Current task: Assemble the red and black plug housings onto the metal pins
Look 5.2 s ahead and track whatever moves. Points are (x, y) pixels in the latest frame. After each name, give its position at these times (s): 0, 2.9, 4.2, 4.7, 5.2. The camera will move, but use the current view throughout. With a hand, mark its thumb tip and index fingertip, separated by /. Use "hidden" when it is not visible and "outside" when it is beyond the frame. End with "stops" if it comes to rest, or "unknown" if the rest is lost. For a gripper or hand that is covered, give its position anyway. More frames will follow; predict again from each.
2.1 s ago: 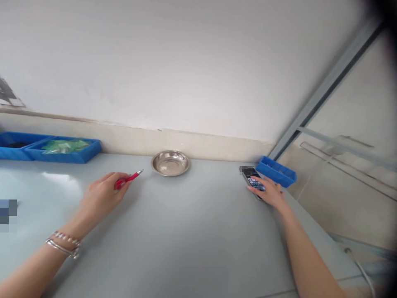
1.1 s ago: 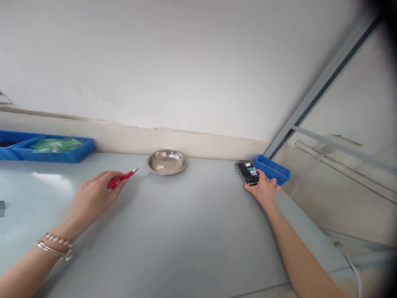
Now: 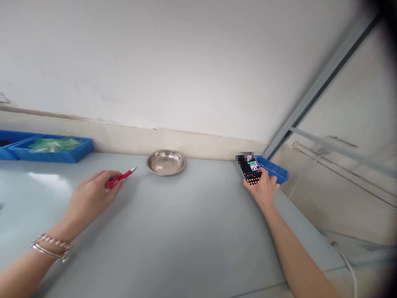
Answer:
smartphone: (249, 169) (252, 183) stops
right hand: (247, 180)/(259, 170) (261, 174)/(248, 169) (239, 172)/(239, 169) (247, 175)/(247, 172) (261, 176)/(259, 177)

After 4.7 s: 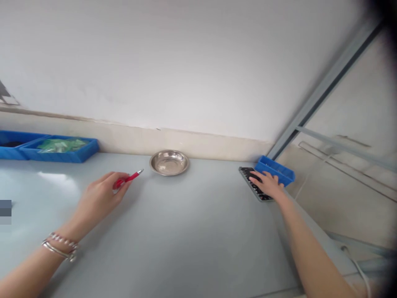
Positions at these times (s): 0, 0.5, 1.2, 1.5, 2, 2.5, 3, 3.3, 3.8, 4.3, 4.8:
red pen with silver tip: (128, 179) (129, 180) (129, 179) (129, 180) (130, 179) (131, 179) (131, 179) (131, 179) (134, 180) (135, 180) (140, 184)
left hand: (128, 183)/(129, 179) (128, 183)/(130, 180) (128, 183)/(129, 180) (129, 183)/(131, 180) (130, 183)/(131, 179) (129, 182)/(129, 180) (130, 184)/(130, 180) (130, 183)/(130, 180) (133, 184)/(133, 181) (133, 185)/(134, 181) (138, 188)/(138, 185)
right hand: (251, 176)/(252, 172) (266, 177)/(264, 178) (255, 176)/(252, 174) (250, 180)/(250, 176) (254, 179)/(255, 175) (279, 178)/(278, 179) (276, 184)/(275, 182) (275, 182)/(272, 180) (261, 180)/(257, 174) (260, 180)/(256, 175) (258, 180)/(254, 174)

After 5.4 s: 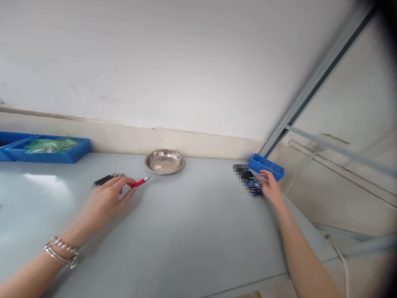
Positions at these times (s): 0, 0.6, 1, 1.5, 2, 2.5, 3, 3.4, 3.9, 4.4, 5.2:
red pen with silver tip: (137, 184) (137, 184) (137, 184) (137, 184) (137, 184) (137, 185) (138, 186) (138, 186) (142, 189) (172, 197) (174, 201)
left hand: (135, 188)/(134, 184) (135, 188)/(134, 185) (135, 188)/(134, 184) (135, 188)/(134, 184) (136, 188)/(134, 185) (136, 189)/(135, 186) (136, 190)/(135, 187) (136, 190)/(136, 187) (141, 193)/(141, 189) (168, 201)/(170, 198) (168, 206)/(169, 205)
right hand: (262, 183)/(260, 173) (261, 184)/(258, 174) (258, 182)/(255, 172) (256, 183)/(252, 172) (257, 177)/(252, 168) (251, 178)/(245, 168) (251, 179)/(244, 169) (248, 177)/(242, 168) (244, 168)/(242, 166) (182, 192)/(184, 205) (248, 160)/(247, 162)

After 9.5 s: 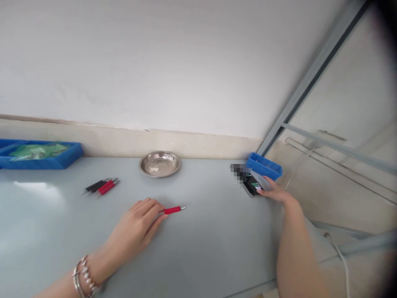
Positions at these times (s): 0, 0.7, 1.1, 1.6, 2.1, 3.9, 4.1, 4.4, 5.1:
left hand: (164, 216)/(165, 214) (165, 216)/(166, 215) (165, 216)/(166, 214) (165, 217)/(166, 215) (165, 217)/(166, 216) (165, 220)/(170, 217) (165, 220)/(170, 218) (165, 221)/(169, 221) (168, 222)/(169, 222)

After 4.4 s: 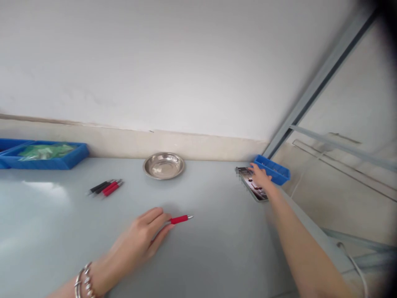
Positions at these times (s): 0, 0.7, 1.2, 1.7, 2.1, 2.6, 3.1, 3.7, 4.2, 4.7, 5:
left hand: (169, 226)/(173, 226) (172, 227)/(173, 227) (171, 227)/(173, 227) (171, 228)/(173, 227) (171, 228)/(173, 227) (171, 228)/(173, 227) (171, 228)/(172, 229) (171, 230)/(171, 232) stops
right hand: (253, 176)/(248, 164) (264, 175)/(264, 169) (266, 177)/(265, 175) (267, 176)/(267, 174) (266, 178)/(266, 175) (268, 177)/(267, 175) (248, 173)/(243, 170) (237, 175)/(239, 170) unknown

